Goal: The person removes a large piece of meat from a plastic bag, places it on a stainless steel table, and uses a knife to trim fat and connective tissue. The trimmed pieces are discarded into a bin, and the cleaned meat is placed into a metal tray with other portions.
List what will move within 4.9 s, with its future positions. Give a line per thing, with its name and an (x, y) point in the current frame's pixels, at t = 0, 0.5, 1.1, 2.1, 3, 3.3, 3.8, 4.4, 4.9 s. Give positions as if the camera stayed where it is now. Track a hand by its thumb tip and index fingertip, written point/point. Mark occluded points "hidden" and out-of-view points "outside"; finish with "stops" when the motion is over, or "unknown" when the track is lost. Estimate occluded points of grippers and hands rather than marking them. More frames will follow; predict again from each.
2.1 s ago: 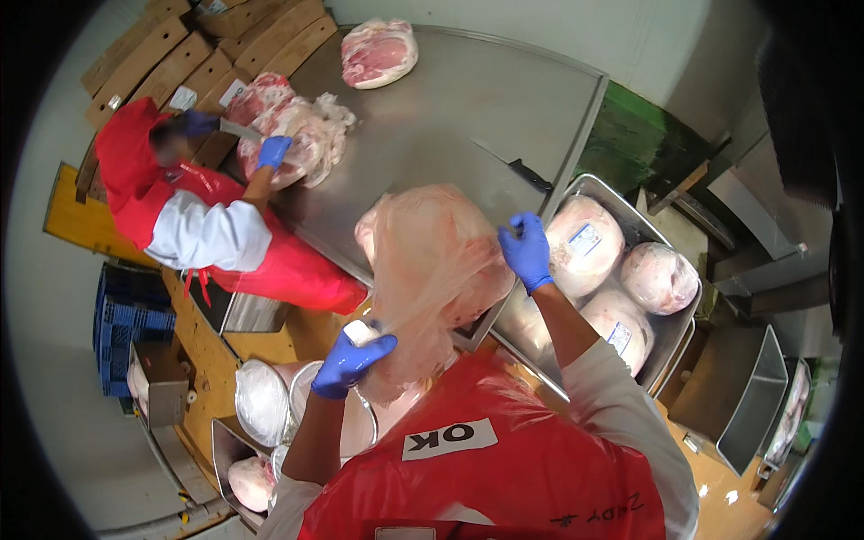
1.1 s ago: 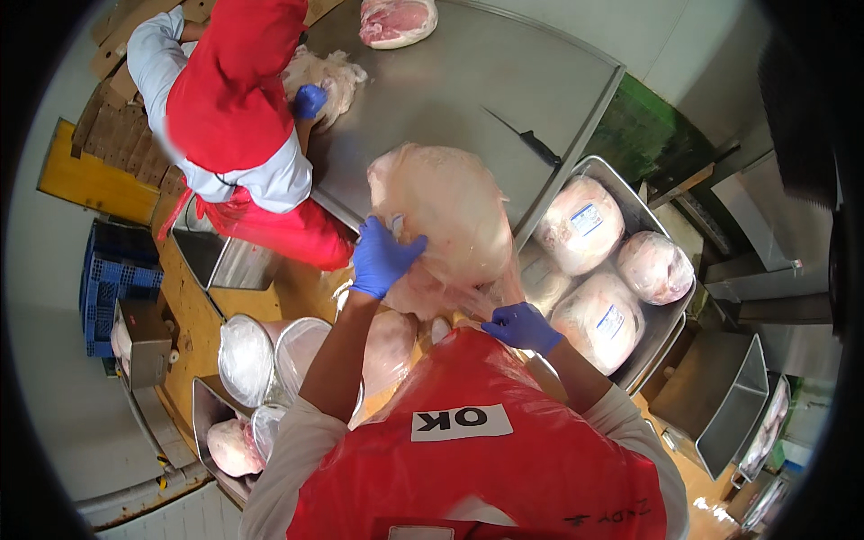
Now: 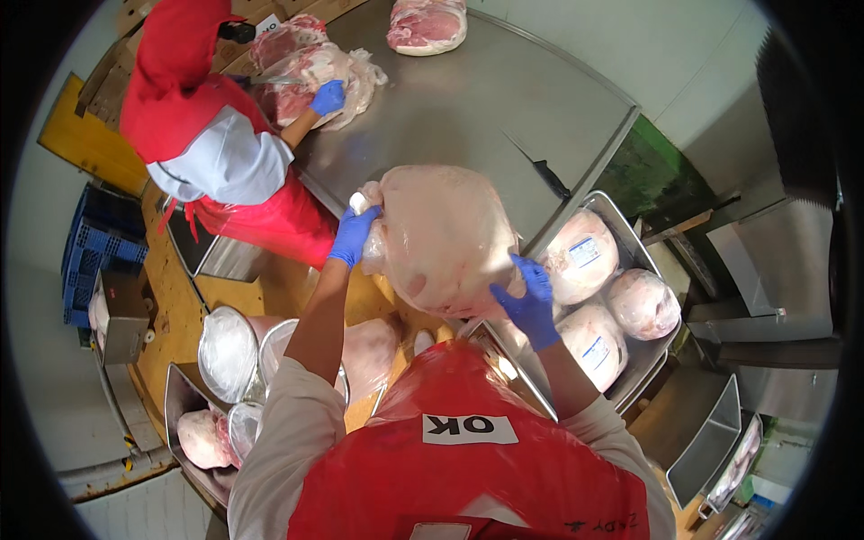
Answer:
large raw pork leg: (445, 239) (440, 242) (451, 233) (451, 235) (456, 231) (479, 211) (503, 204) (504, 215) (508, 215)
clear plastic bag: (405, 267) (435, 310) (417, 306) (415, 311) (418, 303) (439, 295) (459, 297) (456, 309) (450, 301)
left hand: (377, 207)/(375, 198) (385, 222)/(398, 224) (402, 259)/(410, 260) (408, 264)/(417, 265) (393, 265)/(403, 269) (431, 267)/(437, 268) (461, 321)/(464, 300) (450, 278)/(463, 296) (441, 286)/(429, 283)
right hand: (494, 291)/(512, 260) (479, 299)/(499, 240) (510, 274)/(531, 233) (501, 288)/(506, 279) (504, 276)/(479, 280) (479, 250)/(459, 251) (453, 275)/(451, 265) (450, 299)/(451, 302) (480, 295)/(485, 273)

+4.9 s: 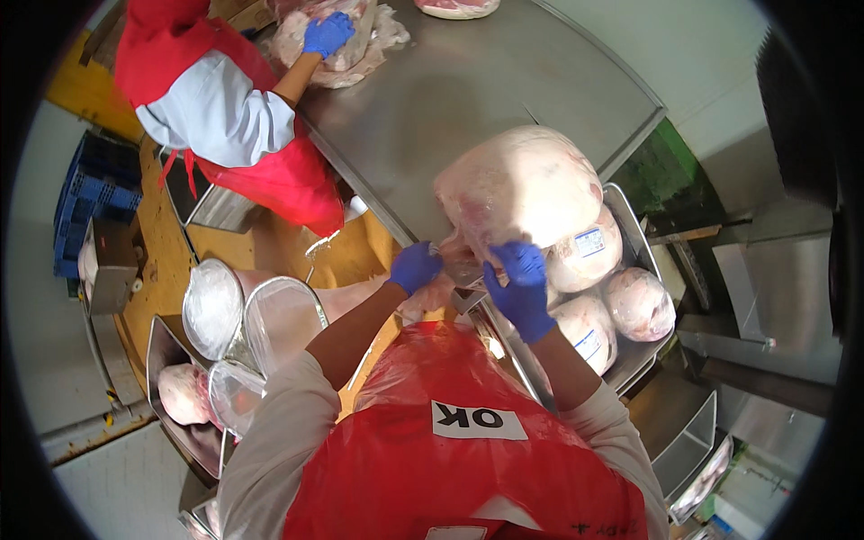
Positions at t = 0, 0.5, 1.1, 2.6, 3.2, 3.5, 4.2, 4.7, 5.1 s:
large raw pork leg: (520, 193) (506, 194) (499, 191) (502, 188) (498, 185) (497, 183) (494, 183) (495, 175) (509, 184)
clear plastic bag: (448, 274) (447, 271) (454, 241) (429, 255) (428, 263) (417, 251) (428, 263) stops
left hand: (441, 257)/(429, 252) (469, 244)/(466, 237) (455, 191)/(449, 192) (449, 245)/(444, 245) (433, 280)/(427, 278) (452, 251)/(437, 217) (488, 258)/(483, 256) (471, 265)/(466, 260) (492, 262)/(475, 245)
right hand: (484, 274)/(491, 251) (485, 243)/(489, 185) (493, 248)/(494, 186) (480, 222)/(485, 166) (481, 223)/(484, 166) (482, 220)/(482, 167) (488, 236)/(482, 207) (483, 224)/(482, 189) (559, 185)/(585, 166)

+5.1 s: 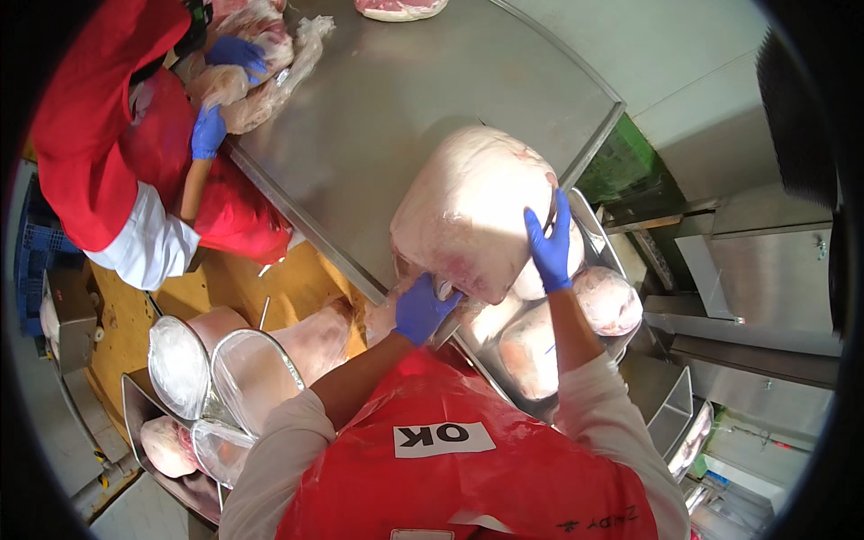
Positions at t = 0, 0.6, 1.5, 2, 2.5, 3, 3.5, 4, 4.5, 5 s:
large raw pork leg: (473, 212) (461, 208) (442, 204) (444, 206) (449, 231) (459, 145) (430, 108) (377, 148) (367, 176) (380, 177)
clear plastic bag: (398, 300) (448, 309) (418, 309) (431, 304) (390, 333) (441, 241) (453, 236) (443, 261) (446, 273) (439, 279)
left hand: (460, 296)/(439, 277) (403, 272)/(400, 270) (352, 250)/(363, 245) (371, 247)/(377, 239) (370, 251)/(382, 249) (389, 167)/(398, 166) (444, 173)/(453, 177) (446, 224)/(446, 213) (449, 278)/(447, 264) (440, 205)/(444, 165)
right hand: (528, 213)/(555, 188) (546, 206)/(530, 202) (525, 168)/(508, 163) (508, 163)/(494, 159) (539, 194)/(515, 193) (518, 170)/(522, 166) (478, 278)/(475, 274) (446, 209)/(454, 203) (438, 212)/(439, 209) (451, 211)/(450, 207)

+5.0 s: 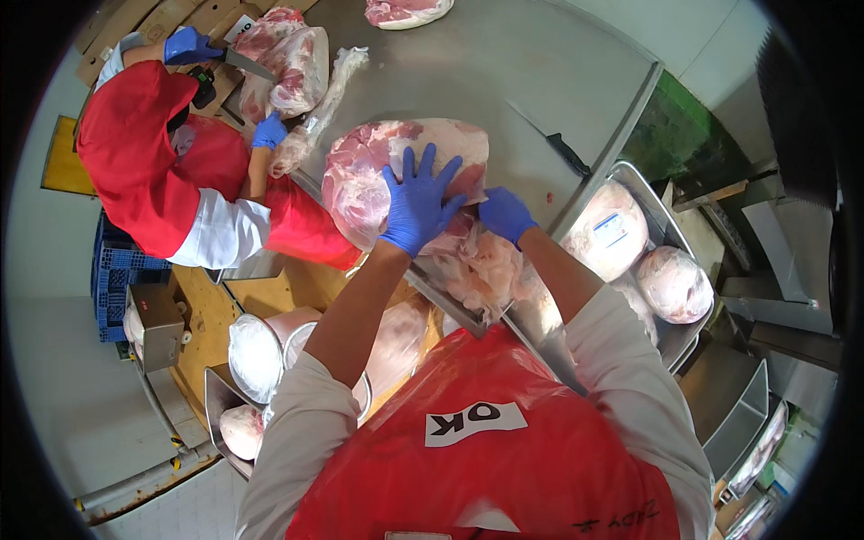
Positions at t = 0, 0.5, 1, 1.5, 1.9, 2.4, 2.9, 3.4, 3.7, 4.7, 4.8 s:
large raw pork leg: (404, 180) (412, 175) (420, 173) (417, 175) (416, 172) (420, 166) (426, 162) (436, 162) (448, 161) (458, 147) (457, 151)
clear plastic bag: (479, 270) (471, 293) (472, 301) (470, 289) (476, 282) (482, 273) (475, 274) (472, 279) (476, 276) (502, 242) (504, 238)
left hand: (460, 198)/(455, 159) (462, 205)/(454, 164) (464, 203)/(456, 161) (456, 194)/(441, 156) (374, 175)/(361, 151) (419, 185)/(390, 147) (433, 193)/(394, 140) (431, 194)/(387, 149) (433, 198)/(394, 148) (492, 143)/(501, 103) (493, 137)/(489, 95)
right hand: (482, 202)/(484, 198) (460, 239)/(467, 235) (462, 255)/(466, 250) (483, 250)/(485, 240) (491, 240)/(493, 225) (493, 197)/(490, 189) (504, 190)/(502, 194) (493, 238)/(497, 229) (510, 235)/(513, 222) (540, 165)/(546, 155) (536, 150)/(541, 137)

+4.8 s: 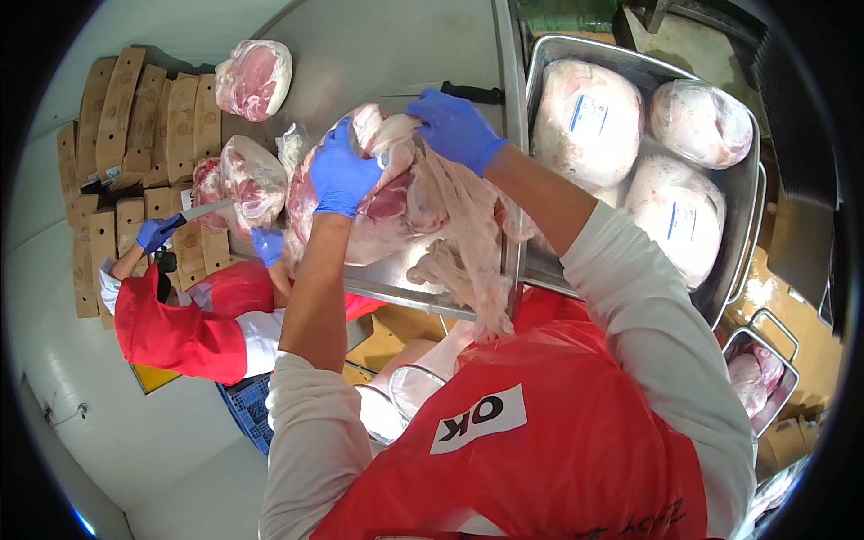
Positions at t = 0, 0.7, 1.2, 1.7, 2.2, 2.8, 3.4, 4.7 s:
large raw pork leg: (365, 189) (373, 239) (394, 269) (399, 252) (399, 256) (393, 247) (393, 237) (394, 248)
clear plastic bag: (466, 223) (473, 204) stops
black-handled knife: (445, 92) (444, 96) (515, 227) (459, 252) (402, 230) (496, 249) (504, 252) (492, 259)
left hand: (381, 151)/(347, 121) (376, 180)/(344, 169) (380, 199)/(348, 193) (330, 262)/(331, 260) (341, 265)/(342, 256) (331, 255)/(340, 255) (328, 249)/(335, 247) (325, 242)/(331, 238)
right hand: (418, 129)/(412, 114) (467, 109)/(467, 96) (563, 259)/(554, 224) (513, 280)/(484, 253) (423, 236)/(425, 215) (525, 279)/(512, 250) (548, 290)/(529, 260) (522, 290)/(514, 261)

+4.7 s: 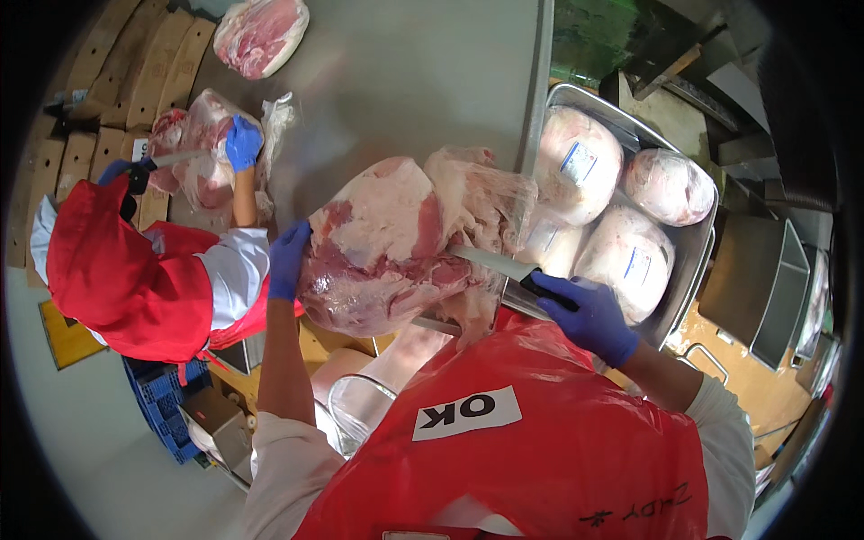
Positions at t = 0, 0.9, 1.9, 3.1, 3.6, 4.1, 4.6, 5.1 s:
large raw pork leg: (378, 247) (376, 243) (378, 247) (385, 251) (385, 245) (393, 256) (382, 251) (375, 247)
black-handled knife: (518, 273) (506, 272) (537, 265) (516, 229) (545, 224) (531, 239) (506, 240) (519, 242)
left hand: (305, 226)/(308, 223) (301, 230)/(308, 234) (302, 239)/(308, 250) (304, 255)/(313, 256) (307, 235)/(313, 236) (314, 242)/(321, 242) (299, 252)/(309, 254) (297, 248)/(295, 251)
right hand: (545, 304)/(540, 278) (524, 305)/(524, 280) (567, 295)/(559, 267) (547, 262)/(534, 234) (588, 242)/(567, 220) (566, 264)/(550, 241) (528, 272)/(522, 244) (554, 269)/(542, 243)

